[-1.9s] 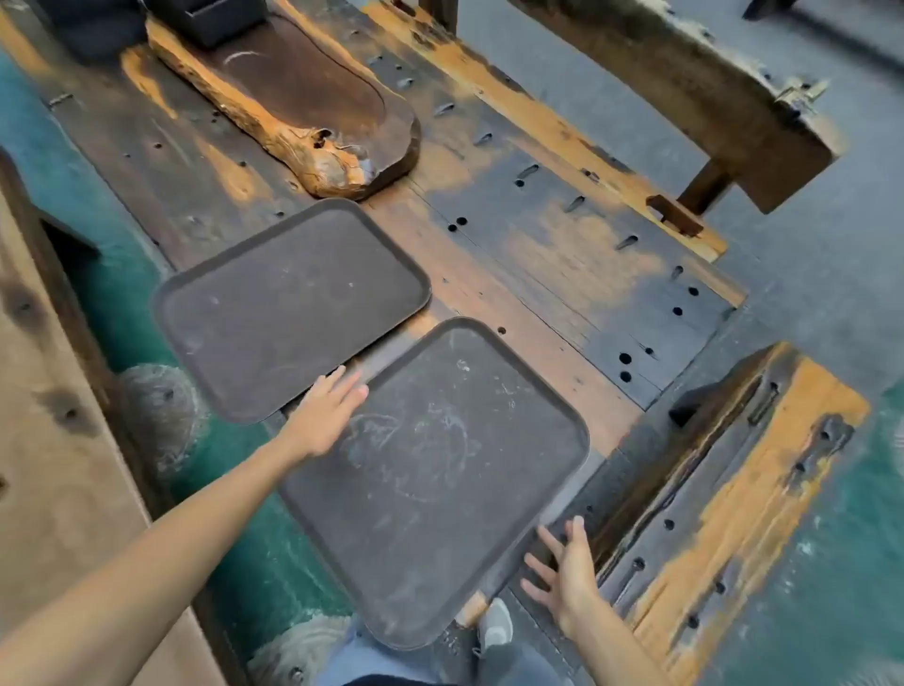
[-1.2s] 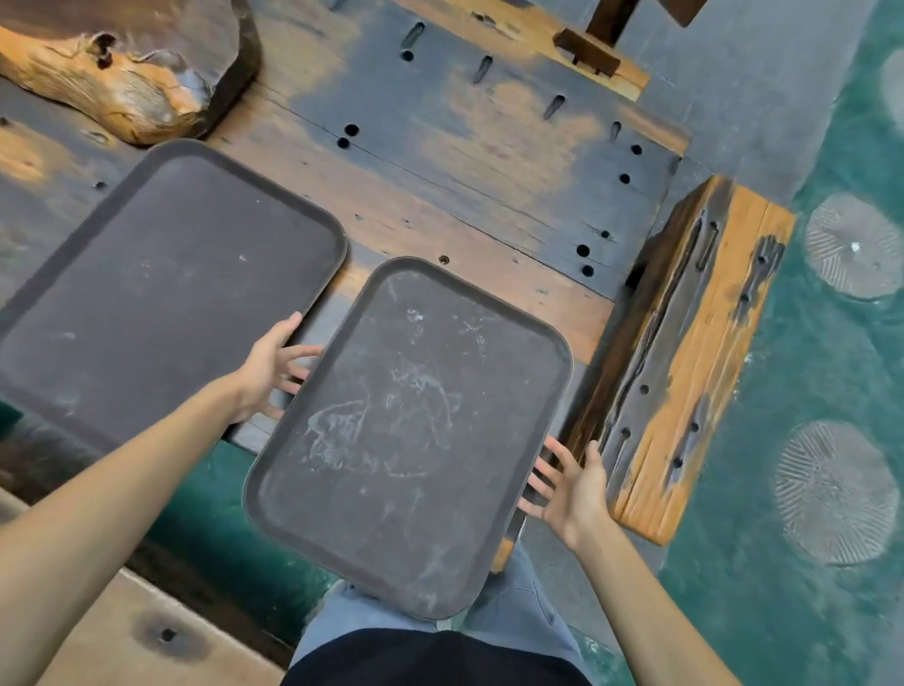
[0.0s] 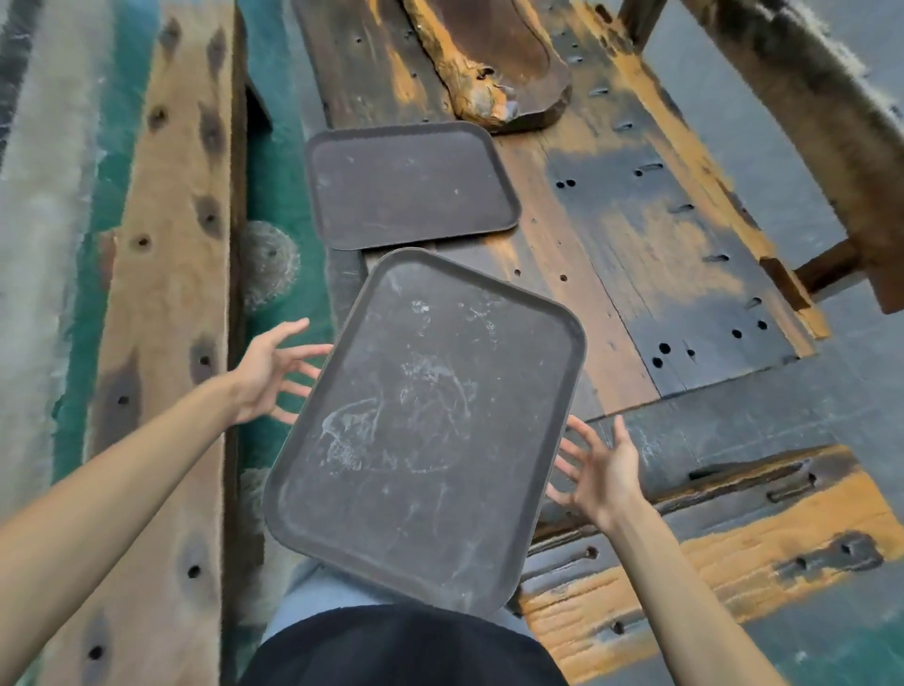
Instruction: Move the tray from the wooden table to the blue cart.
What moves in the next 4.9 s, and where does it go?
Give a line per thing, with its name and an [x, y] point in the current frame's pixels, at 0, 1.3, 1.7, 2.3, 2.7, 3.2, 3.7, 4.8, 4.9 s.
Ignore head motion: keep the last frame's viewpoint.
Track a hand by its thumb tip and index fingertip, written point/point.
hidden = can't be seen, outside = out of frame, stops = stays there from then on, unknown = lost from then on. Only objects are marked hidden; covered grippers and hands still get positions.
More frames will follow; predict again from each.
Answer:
dark tray with white scuffs: [429, 421] outside outside outside outside outside outside outside outside
right hand: [615, 415]/[559, 419] outside outside outside outside outside outside outside outside

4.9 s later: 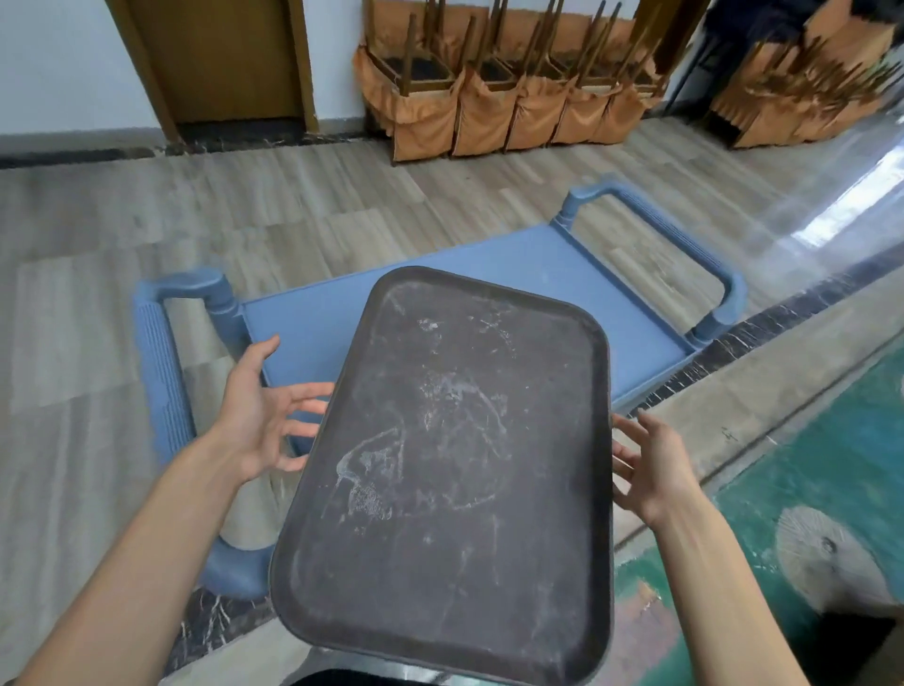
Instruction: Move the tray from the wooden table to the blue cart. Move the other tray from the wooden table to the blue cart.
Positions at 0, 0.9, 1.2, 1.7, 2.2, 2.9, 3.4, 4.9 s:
dark tray with white scuffs: [455, 457] [373, 379] [373, 385] [368, 382] [368, 382] [368, 382] hidden hidden
left hand: [286, 342]/[345, 397] [202, 347]/[266, 378] [197, 355]/[263, 386] [299, 343]/[267, 362] [362, 399]/[313, 374] outside outside unknown
right hand: [632, 416]/[603, 415] [477, 309]/[451, 325] [474, 315]/[448, 329] [473, 305]/[458, 311] [421, 338]/[411, 310] [3, 566]/outside outside unknown

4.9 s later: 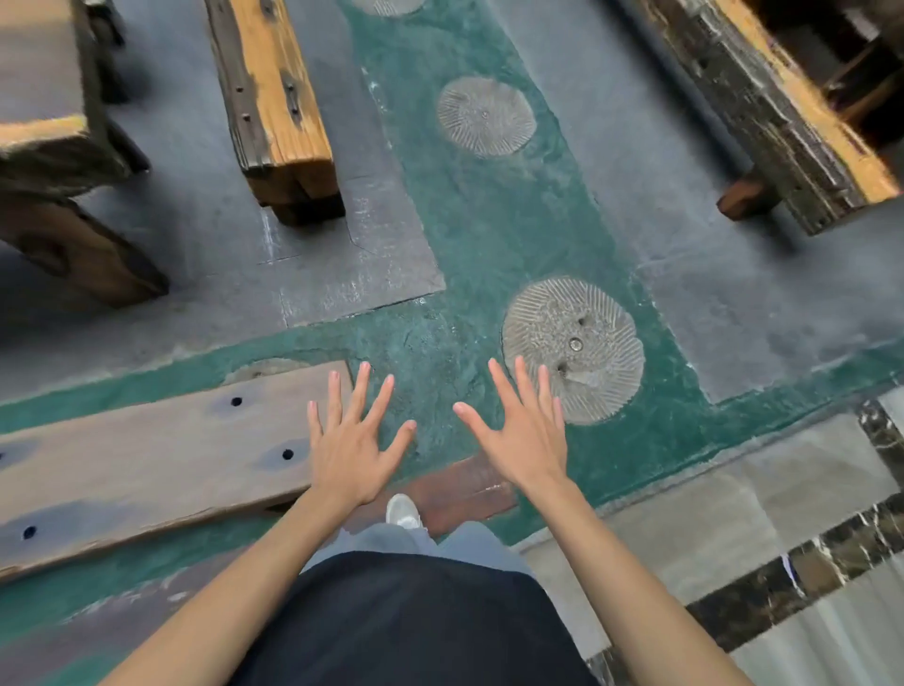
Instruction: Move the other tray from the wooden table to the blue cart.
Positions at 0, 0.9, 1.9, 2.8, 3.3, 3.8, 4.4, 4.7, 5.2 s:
plain dark brown tray: hidden outside outside outside outside outside outside outside [158, 126]
left hand: [408, 423]/[387, 377] [311, 198]/[268, 197] outside outside outside outside outside outside outside/[122, 37]
right hand: [461, 404]/[496, 359] [326, 163]/[323, 141] outside outside outside outside outside [71, 94]/[56, 111] [241, 150]/[235, 161]

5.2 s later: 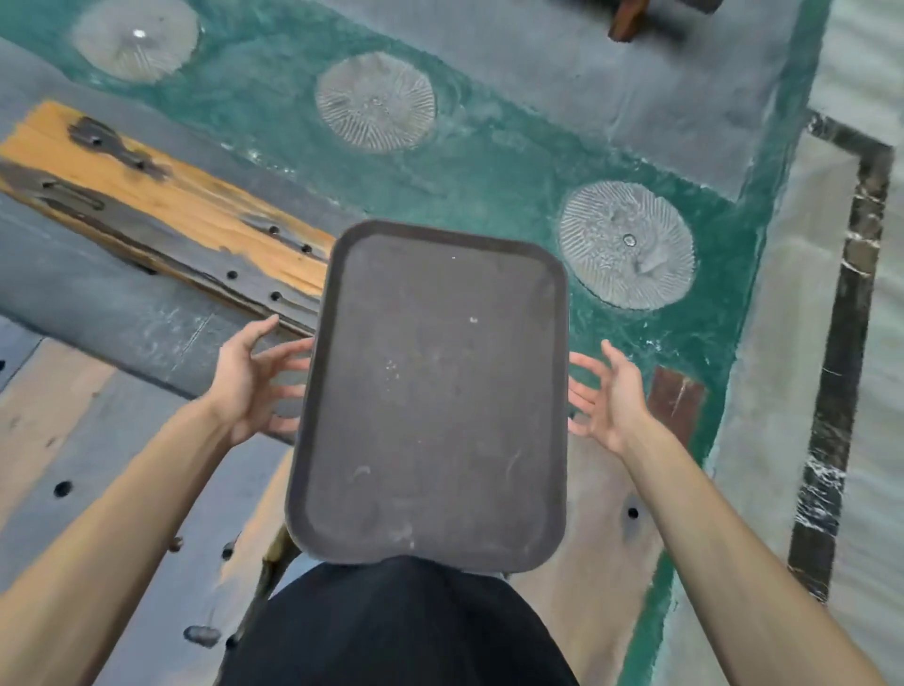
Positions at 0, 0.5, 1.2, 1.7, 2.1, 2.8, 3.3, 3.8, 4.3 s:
plain dark brown tray: [431, 393] [563, 279] [775, 267] outside outside outside outside outside outside
left hand: [282, 323]/[325, 348] [486, 133]/[498, 194] [818, 104]/[774, 164] outside outside outside outside outside outside
right hand: [600, 343]/[564, 356] [737, 278]/[696, 285] outside outside outside outside outside outside outside

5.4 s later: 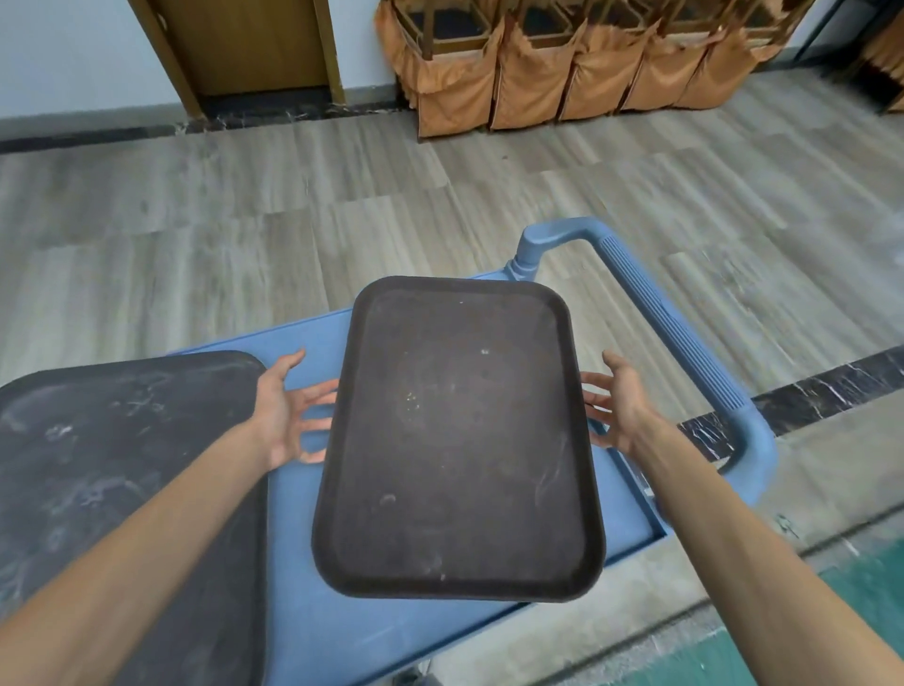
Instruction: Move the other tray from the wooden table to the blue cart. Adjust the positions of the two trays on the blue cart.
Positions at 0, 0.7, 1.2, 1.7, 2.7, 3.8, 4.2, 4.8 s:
dark tray with white scuffs: [99, 516] [99, 516] [99, 516] [99, 516] [137, 551] [153, 544] stops
left hand: [310, 355]/[352, 388] [263, 379]/[317, 401] outside/[68, 434] outside outside outside outside outside
right hand: [604, 357]/[570, 378] [572, 354]/[557, 369] [367, 369]/[350, 391] [275, 434]/[281, 439] [309, 391]/[285, 412] outside outside outside

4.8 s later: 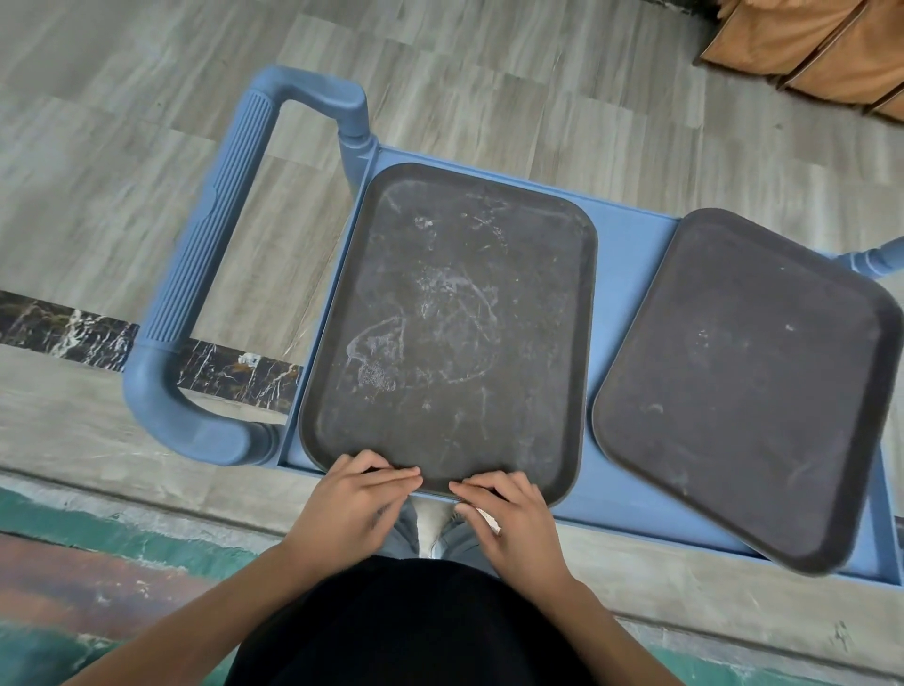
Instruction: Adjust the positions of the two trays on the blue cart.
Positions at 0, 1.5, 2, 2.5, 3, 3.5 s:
plain dark brown tray: [750, 385] [742, 388] [749, 390] [735, 391] [739, 390] [731, 394]
left hand: [401, 501]/[422, 481] [674, 259]/[655, 273] [684, 275]/[671, 296] [687, 331]/[683, 325] [705, 570]/[696, 528] [685, 556]/[703, 537]
right hand: [461, 506]/[452, 486] outside outside outside/[875, 371] [757, 524]/[772, 471] [726, 561]/[719, 536]

